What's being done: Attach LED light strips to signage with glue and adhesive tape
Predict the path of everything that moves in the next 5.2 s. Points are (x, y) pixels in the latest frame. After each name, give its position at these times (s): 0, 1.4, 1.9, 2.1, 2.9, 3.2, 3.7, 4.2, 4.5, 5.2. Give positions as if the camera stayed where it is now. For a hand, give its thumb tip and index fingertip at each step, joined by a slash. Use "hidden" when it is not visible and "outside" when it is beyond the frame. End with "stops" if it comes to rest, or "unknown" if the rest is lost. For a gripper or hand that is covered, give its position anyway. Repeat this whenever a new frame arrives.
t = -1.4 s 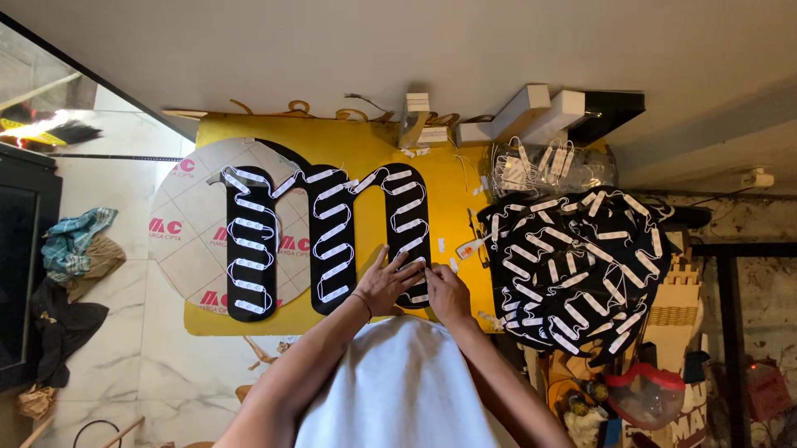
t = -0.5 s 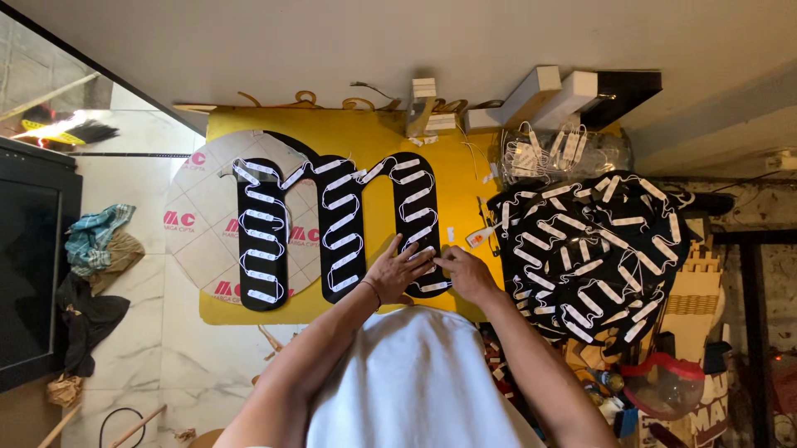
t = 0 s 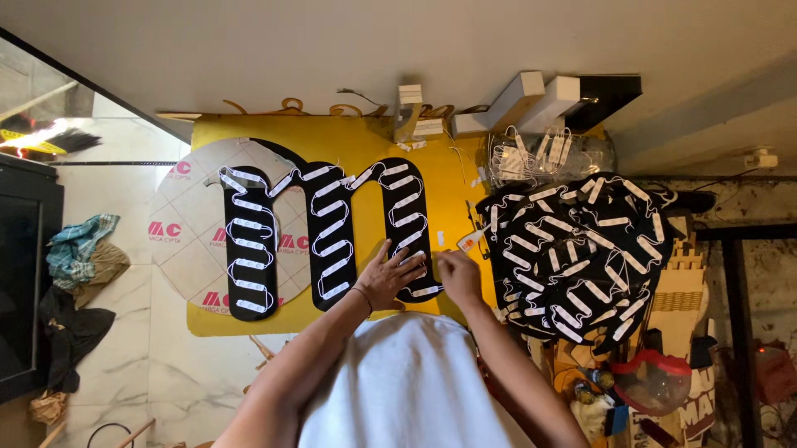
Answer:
small white glue bottle with thin nozzle: (470, 240) (463, 273) (462, 272) (461, 271) (461, 273) (465, 273) (460, 270) (436, 266) stops
right hand: (440, 261)/(434, 256) (469, 270)/(466, 270) (468, 270)/(465, 269) (467, 270)/(464, 269) (467, 271)/(464, 269) (472, 271)/(469, 270) (455, 277)/(459, 269) (429, 273)/(432, 263) stops

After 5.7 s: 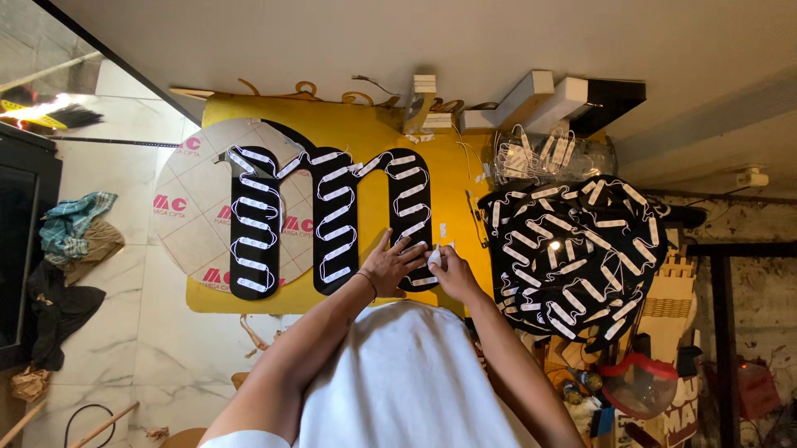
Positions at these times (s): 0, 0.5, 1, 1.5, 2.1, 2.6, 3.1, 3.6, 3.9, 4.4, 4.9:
small white glue bottle with thin nozzle: (436, 258) (435, 258) (435, 257) (434, 258) (475, 271) (474, 270) (443, 261) stops
left hand: (403, 296)/(425, 259) (404, 296)/(426, 260) (405, 296)/(426, 260) (407, 296)/(426, 259) (412, 293)/(428, 258) (420, 293)/(423, 259) (402, 305)/(392, 279) (430, 287)/(427, 258) stops
right hand: (432, 263)/(435, 256) (431, 264)/(435, 257) (431, 264)/(435, 256) (430, 263)/(435, 256) (467, 274)/(469, 264) (465, 273)/(469, 266) (436, 265)/(438, 256) stops

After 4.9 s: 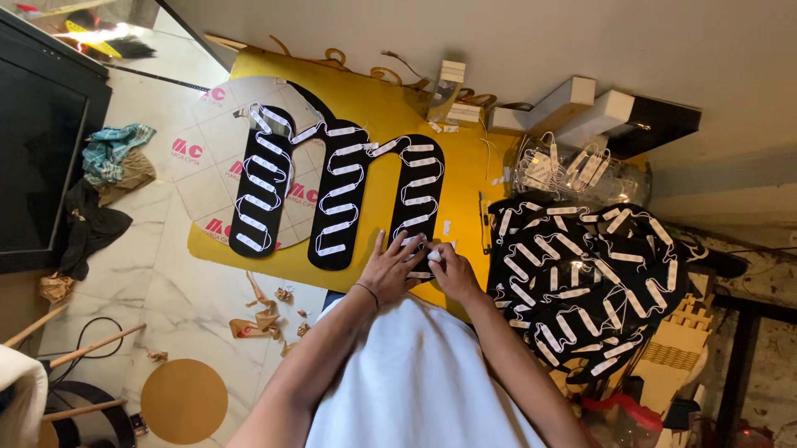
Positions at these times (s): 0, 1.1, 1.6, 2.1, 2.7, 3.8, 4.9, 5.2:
small white glue bottle with thin nozzle: (435, 255) (462, 270) (462, 267) (460, 267) (461, 267) (465, 269) (460, 233) (460, 232)
left hand: (420, 283)/(425, 254) (400, 277)/(427, 251) stops
right hand: (433, 262)/(437, 253) (461, 277)/(459, 271) (466, 271)/(462, 273) (464, 270)/(461, 275) (466, 271)/(462, 272) (469, 273)/(464, 269) (454, 238)/(461, 227) (459, 244)/(478, 230)

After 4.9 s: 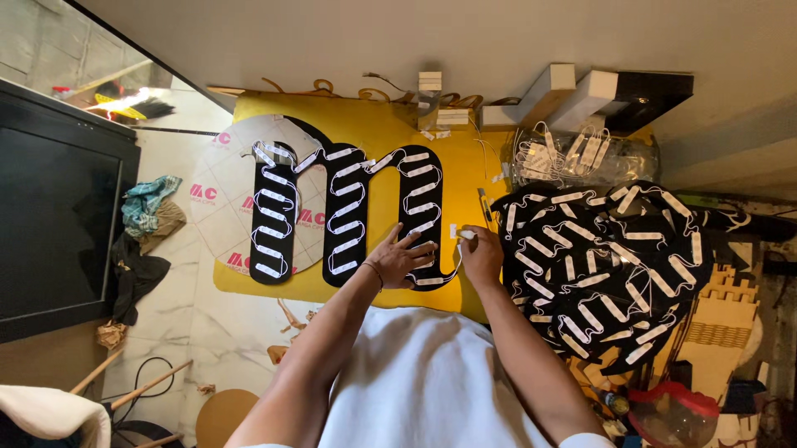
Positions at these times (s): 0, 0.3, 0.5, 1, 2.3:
right hand: (461, 240)/(466, 228) (466, 245)/(482, 229) (446, 253)/(451, 258) (433, 252)/(440, 262) (437, 255)/(439, 261)

